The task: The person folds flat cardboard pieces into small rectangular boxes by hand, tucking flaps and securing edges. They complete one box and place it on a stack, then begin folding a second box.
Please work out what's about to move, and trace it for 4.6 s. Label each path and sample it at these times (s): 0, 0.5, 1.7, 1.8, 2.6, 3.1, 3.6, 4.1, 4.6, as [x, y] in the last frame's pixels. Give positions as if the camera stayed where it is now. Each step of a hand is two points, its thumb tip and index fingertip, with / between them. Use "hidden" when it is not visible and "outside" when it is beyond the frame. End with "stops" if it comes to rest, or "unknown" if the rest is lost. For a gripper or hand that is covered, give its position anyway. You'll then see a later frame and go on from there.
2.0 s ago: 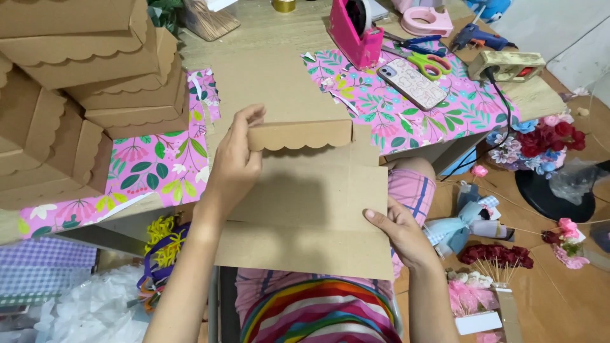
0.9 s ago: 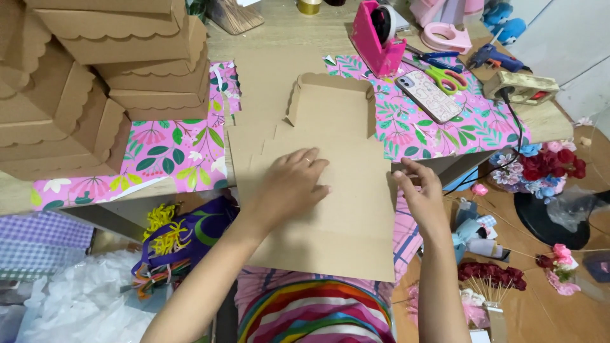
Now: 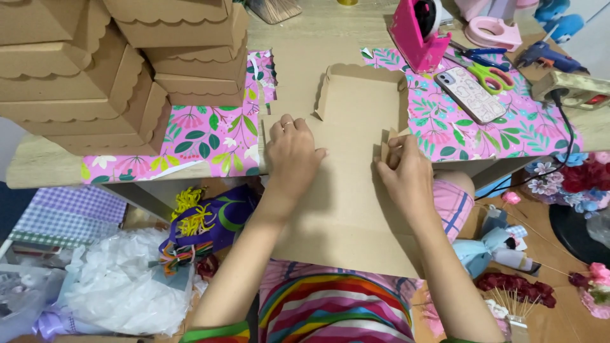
brown cardboard box blank with scalloped lid: [348, 171] [350, 170] [355, 178] [357, 175] [362, 161] [356, 145] [357, 150] [362, 146] [345, 145]
left hand: [322, 149]/[299, 128] [311, 153]/[290, 142] [347, 158]/[324, 142] [352, 159]/[320, 141] [314, 128]/[311, 123] [313, 127]/[312, 126] [310, 134]/[309, 132] [348, 156]/[350, 137] [385, 169]/[383, 161]
right hand: [378, 162]/[393, 149] [368, 175]/[384, 147] [369, 179]/[385, 148] [377, 169]/[400, 139] [414, 148]/[418, 141] [395, 156]/[421, 133] [397, 159]/[404, 157] [392, 158]/[398, 151] [389, 159]/[393, 147]

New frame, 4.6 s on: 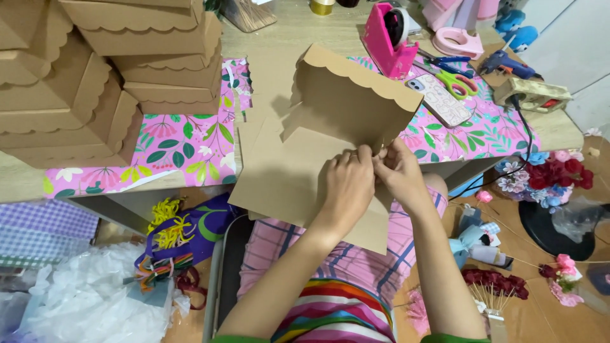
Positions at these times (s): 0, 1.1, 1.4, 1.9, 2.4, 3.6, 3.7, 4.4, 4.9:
left hand: [367, 169]/[365, 161] [364, 170]/[359, 173] [365, 169]/[361, 172] [389, 173]/[382, 164] [355, 163]/[378, 142] [282, 159]/[273, 137] [283, 157]/[268, 134] [295, 163]/[295, 132] [340, 176]/[330, 144]
right hand: [371, 160]/[375, 149] [397, 193]/[406, 174] [399, 192]/[406, 171] [394, 199]/[396, 177] [375, 190]/[381, 169] [318, 189]/[359, 155] [318, 190]/[358, 156] [323, 191]/[352, 157] [336, 199]/[349, 159]

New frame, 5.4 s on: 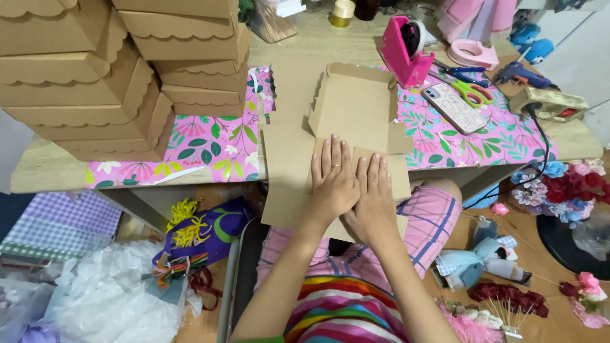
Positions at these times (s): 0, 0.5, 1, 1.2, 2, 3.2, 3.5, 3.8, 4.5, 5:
brown cardboard box blank with scalloped lid: [351, 152] [350, 156] [349, 158] [347, 156] [334, 141] [335, 149] [334, 149] [333, 148] [328, 145] [334, 155]
left hand: [352, 177]/[344, 144] [353, 179]/[336, 138] [296, 168]/[312, 140] [360, 203]/[372, 183] [375, 206]/[370, 165] [299, 225]/[322, 201] [311, 210]/[336, 167] [327, 192]/[326, 158] [337, 191]/[329, 167] [364, 235]/[344, 187]
right hand: [342, 206]/[361, 163] [358, 193]/[373, 148] [403, 194]/[414, 186] [404, 195]/[416, 186] [402, 158]/[408, 146] [348, 210]/[352, 178] [347, 209]/[351, 178] [346, 213]/[348, 179] [356, 228]/[354, 180] [375, 215]/[384, 181]

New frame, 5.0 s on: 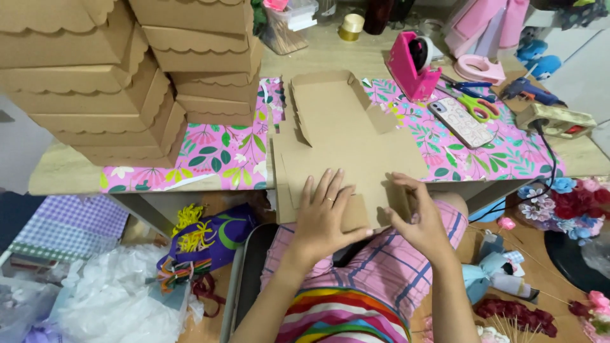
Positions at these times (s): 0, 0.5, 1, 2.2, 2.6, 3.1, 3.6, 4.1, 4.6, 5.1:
brown cardboard box blank with scalloped lid: [343, 154] [357, 161] [349, 156] [346, 153] [341, 148] [332, 145] [335, 139] stops
left hand: [371, 234]/[353, 186] [348, 240]/[314, 169] [330, 210]/[292, 189] [328, 197]/[308, 165] [364, 201]/[371, 176] [375, 189]/[365, 184] [372, 177]/[355, 186] [371, 177]/[355, 185] [368, 177]/[356, 188] [368, 184]/[357, 187]
right hand: [383, 215]/[393, 181] [434, 199]/[435, 177] [405, 231]/[413, 205] [403, 199]/[406, 184] [392, 189]/[398, 165] [388, 193]/[414, 171] [375, 195]/[376, 199] [371, 192]/[371, 198] [366, 194]/[365, 202] [363, 193]/[364, 200]

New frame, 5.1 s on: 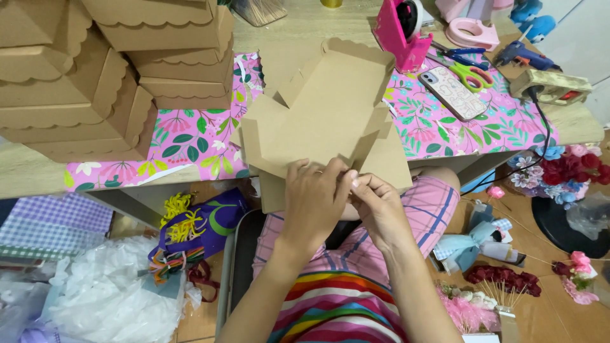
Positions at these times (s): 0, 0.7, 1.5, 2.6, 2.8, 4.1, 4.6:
brown cardboard box blank with scalloped lid: [322, 120] [320, 126] [317, 128] [325, 129] [324, 136] [331, 139] [331, 138]
left hand: [355, 172]/[344, 174] [345, 184]/[339, 189] [350, 185]/[344, 186] [269, 167]/[270, 182] [277, 181]/[279, 194] [316, 187]/[321, 199] [319, 188]/[323, 203]
right hand: [351, 180]/[352, 187] [354, 185]/[352, 192] [345, 179]/[348, 190] [306, 183]/[311, 180] [328, 182]/[333, 188] [329, 206]/[333, 196] [325, 208]/[327, 189]

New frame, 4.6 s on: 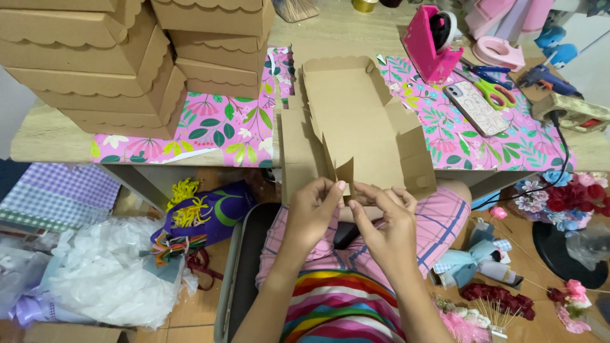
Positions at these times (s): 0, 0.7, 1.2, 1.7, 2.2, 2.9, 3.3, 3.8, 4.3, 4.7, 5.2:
brown cardboard box blank with scalloped lid: [362, 135] [362, 140] [380, 163] [395, 170] [398, 175] [394, 176] [381, 155] [375, 148] [385, 132] [386, 132] [377, 149]
left hand: [344, 183]/[345, 199] [348, 188]/[318, 211] [334, 199]/[314, 214] [327, 203]/[324, 216] [323, 207]/[326, 191] [308, 153]/[326, 137] [321, 99]/[326, 88] [354, 202]/[346, 201] [371, 188]/[365, 187] [371, 189]/[363, 191] [369, 123]/[369, 125]
right hand: [349, 203]/[353, 185] [341, 222]/[336, 215] [337, 214]/[333, 220] [323, 212]/[331, 225] [332, 217]/[333, 219] [450, 192]/[446, 194] [396, 226]/[385, 204] [396, 188]/[401, 190] [383, 183]/[382, 189] [391, 184]/[393, 189] [395, 202]/[394, 196]

